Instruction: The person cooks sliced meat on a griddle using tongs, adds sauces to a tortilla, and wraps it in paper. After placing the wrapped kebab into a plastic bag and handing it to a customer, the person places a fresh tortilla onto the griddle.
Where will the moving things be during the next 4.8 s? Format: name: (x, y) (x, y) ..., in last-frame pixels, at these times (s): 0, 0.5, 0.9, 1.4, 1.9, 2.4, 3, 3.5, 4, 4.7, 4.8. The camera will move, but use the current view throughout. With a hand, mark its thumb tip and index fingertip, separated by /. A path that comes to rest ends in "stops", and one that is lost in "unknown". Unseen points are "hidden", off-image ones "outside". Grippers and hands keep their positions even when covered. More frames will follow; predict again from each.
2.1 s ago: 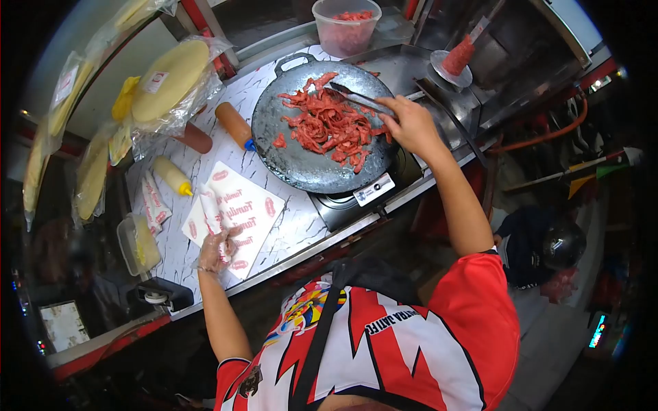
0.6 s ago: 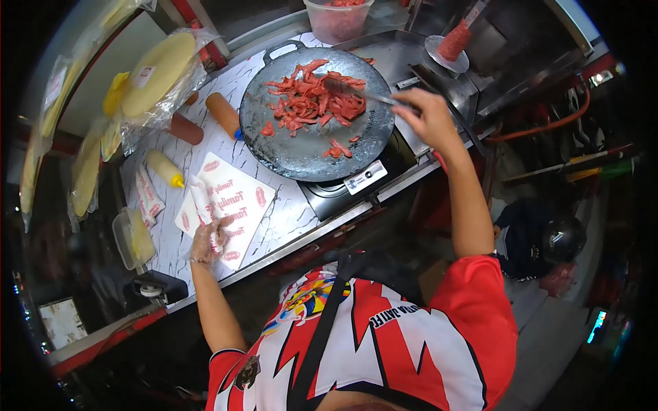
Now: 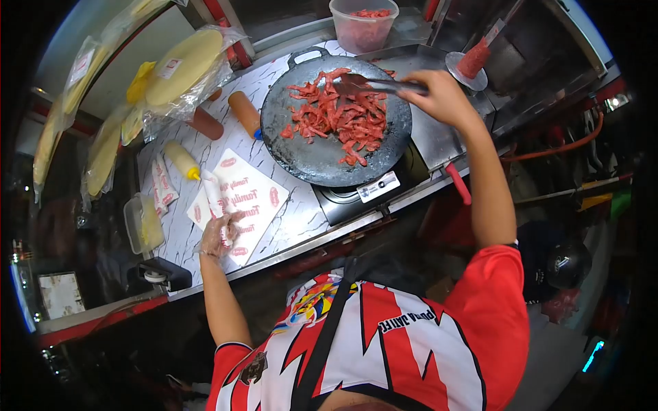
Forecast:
metal tongs: (380, 86) (361, 68) (318, 124) (374, 148) (383, 97) (397, 109) (339, 119) (350, 105) (391, 81) (359, 147) (395, 125)
pile of sliced red meat: (339, 115) (347, 114) (329, 115) (344, 107) (342, 113) (370, 97) (405, 90) (403, 89) (391, 93) (402, 91) (398, 95)
right hand: (399, 95)/(400, 79) (379, 78)/(383, 68) (337, 140)/(344, 122) (396, 170)/(403, 155) (400, 115)/(409, 100) (414, 127)/(413, 115) (350, 130)/(349, 114) (370, 125)/(370, 110) (399, 96)/(403, 83) (378, 159)/(373, 139) (422, 149)/(418, 132)

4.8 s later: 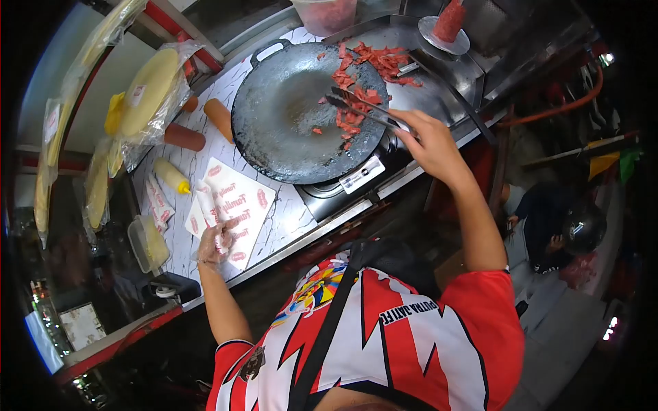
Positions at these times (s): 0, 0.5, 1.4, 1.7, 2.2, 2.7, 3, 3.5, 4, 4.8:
metal tongs: (365, 108) (391, 71) (437, 93) (426, 99) (430, 106) (360, 141) (368, 108) (392, 94) (384, 66) (225, 210)
pile of sliced red meat: (366, 74) (375, 59) (382, 59) (387, 56) (380, 56) (380, 56) (380, 56) (380, 56) (380, 56) hidden
paper-wrapped kebab: (209, 211) (209, 214) (208, 214) (208, 214) (208, 214) (207, 214) (207, 214) (206, 215) (206, 213) (167, 276)
left hand: (222, 225)/(234, 225) (219, 222)/(229, 223) (218, 222)/(224, 225) (217, 223)/(225, 224) (219, 222)/(221, 226) (217, 222)/(228, 221) (219, 223)/(232, 222) (218, 220)/(231, 221) (219, 223)/(233, 222) (182, 288)/(188, 285)
right hand: (398, 130)/(392, 112) (423, 91)/(418, 73) (448, 111)/(449, 99) (457, 115)/(446, 99) (448, 129)/(443, 109) (386, 150)/(379, 130) (380, 117)/(379, 100) (410, 107)/(405, 90) (388, 78)/(386, 63) (226, 239)/(217, 226)

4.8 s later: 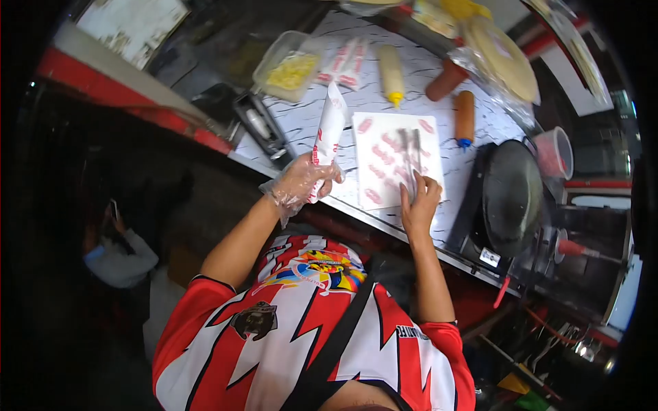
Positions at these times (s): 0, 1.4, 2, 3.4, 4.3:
paper-wrapped kebab: (328, 136) (330, 152) (393, 166) (353, 168) (361, 165)
left hand: (336, 169)/(335, 171) (305, 139)/(332, 175) (375, 179)/(386, 146) (358, 208)/(361, 174) (356, 208)/(361, 174)
right hand: (405, 186)/(416, 173) (329, 163)/(346, 157) (385, 170)/(392, 156) (347, 152)/(359, 134) (359, 165)/(363, 163)

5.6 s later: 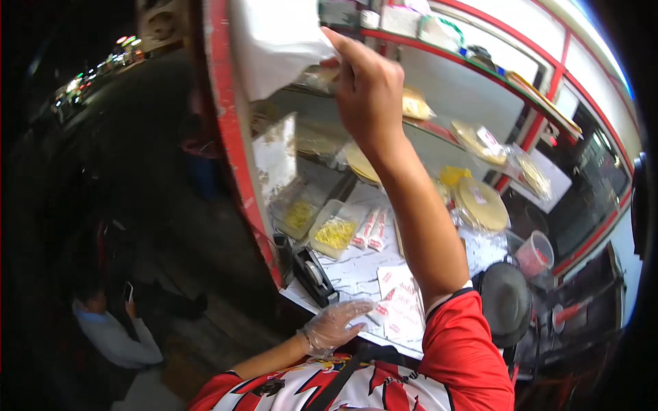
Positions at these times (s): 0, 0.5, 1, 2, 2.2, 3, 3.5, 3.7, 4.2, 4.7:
paper-wrapped kebab: (385, 306) hidden hidden (406, 297) (391, 302) (390, 282) (392, 277) (389, 273) hidden hidden
paper-wrapped kebab: (378, 229) (378, 229) (378, 229) (378, 229) (378, 229) (378, 229) (401, 244) (416, 312) (380, 279) (373, 286)
paper-wrapped kebab: (366, 228) (366, 228) (366, 228) (366, 228) (366, 228) (366, 228) (366, 228) (366, 228) (366, 228) (381, 244)
clear plastic carrier bag: (280, 46) (353, 203) (419, 277) (377, 328) (382, 264) (384, 283) (391, 280) (390, 275) (379, 275) (378, 279)
left hand: (362, 325)/(370, 309) (373, 322)/(394, 316) (417, 261)/(415, 264) (366, 311)/(372, 299) (358, 260)/(367, 247) (372, 303)/(373, 297) (373, 299)/(381, 294) (375, 294)/(381, 282) (366, 306)/(367, 301) (361, 296)/(366, 285)
right hand: (340, 62)/(326, 37) (373, 283)/(375, 276) (406, 334)/(412, 290) (395, 321)/(387, 329) (387, 304)/(393, 294) (388, 255)/(395, 244) (402, 244)/(397, 240) (416, 321)/(413, 302) (379, 259)/(386, 251) (380, 244)/(382, 230)

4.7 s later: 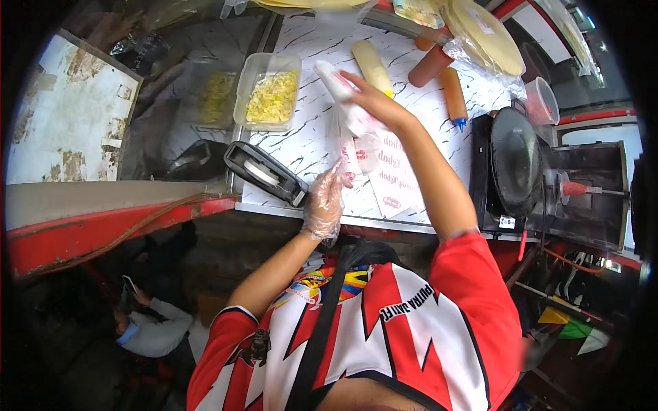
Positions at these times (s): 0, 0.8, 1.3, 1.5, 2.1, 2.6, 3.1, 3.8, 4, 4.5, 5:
clear plastic carrier bag: (354, 149) (377, 124) (378, 211) (355, 259) (263, 286) (244, 293) (242, 305) (235, 288) (218, 285) (226, 281) (132, 272)
left hand: (338, 179)/(340, 161) (346, 112)/(339, 95) (427, 277)/(444, 251) (373, 352)/(376, 339) (252, 303)/(252, 294) (219, 299)/(220, 294) (212, 300)/(199, 295) (205, 294)/(194, 286) (202, 297)/(191, 289) (197, 303)/(181, 290) (202, 271)/(206, 264)
right hand: (344, 102)/(340, 75) (423, 126)/(417, 118) (433, 240)/(450, 234) (377, 323)/(379, 314) (250, 341)/(236, 351) (220, 349)/(205, 360) (225, 375)/(219, 381) (215, 356)/(201, 367) (195, 351)/(174, 361) (176, 333)/(165, 334) (173, 312)/(159, 312)

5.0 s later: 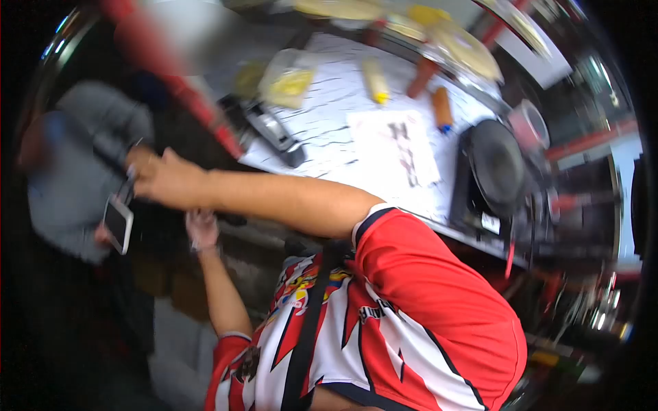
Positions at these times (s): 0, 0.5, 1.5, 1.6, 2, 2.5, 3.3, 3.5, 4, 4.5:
clear plastic carrier bag: (131, 185) (129, 131) (129, 131) (129, 131) (129, 131) (129, 131) (129, 131) (129, 131) (129, 131) hidden
left hand: (190, 210)/(197, 204) (344, 96)/(344, 90) (328, 13)/(325, 12) (324, 12)/(323, 10) (324, 11)/(321, 11) (323, 15)/(324, 9) outside (321, 4)/(313, 8) outside outside
right hand: (156, 195)/(144, 189) (422, 202)/(422, 191) (420, 193)/(421, 186) (422, 195)/(424, 187) (446, 217)/(449, 211) (451, 225)/(452, 220) (450, 227)/(451, 222) (450, 221)/(451, 216) (451, 218)/(451, 213) (441, 216)/(442, 210)

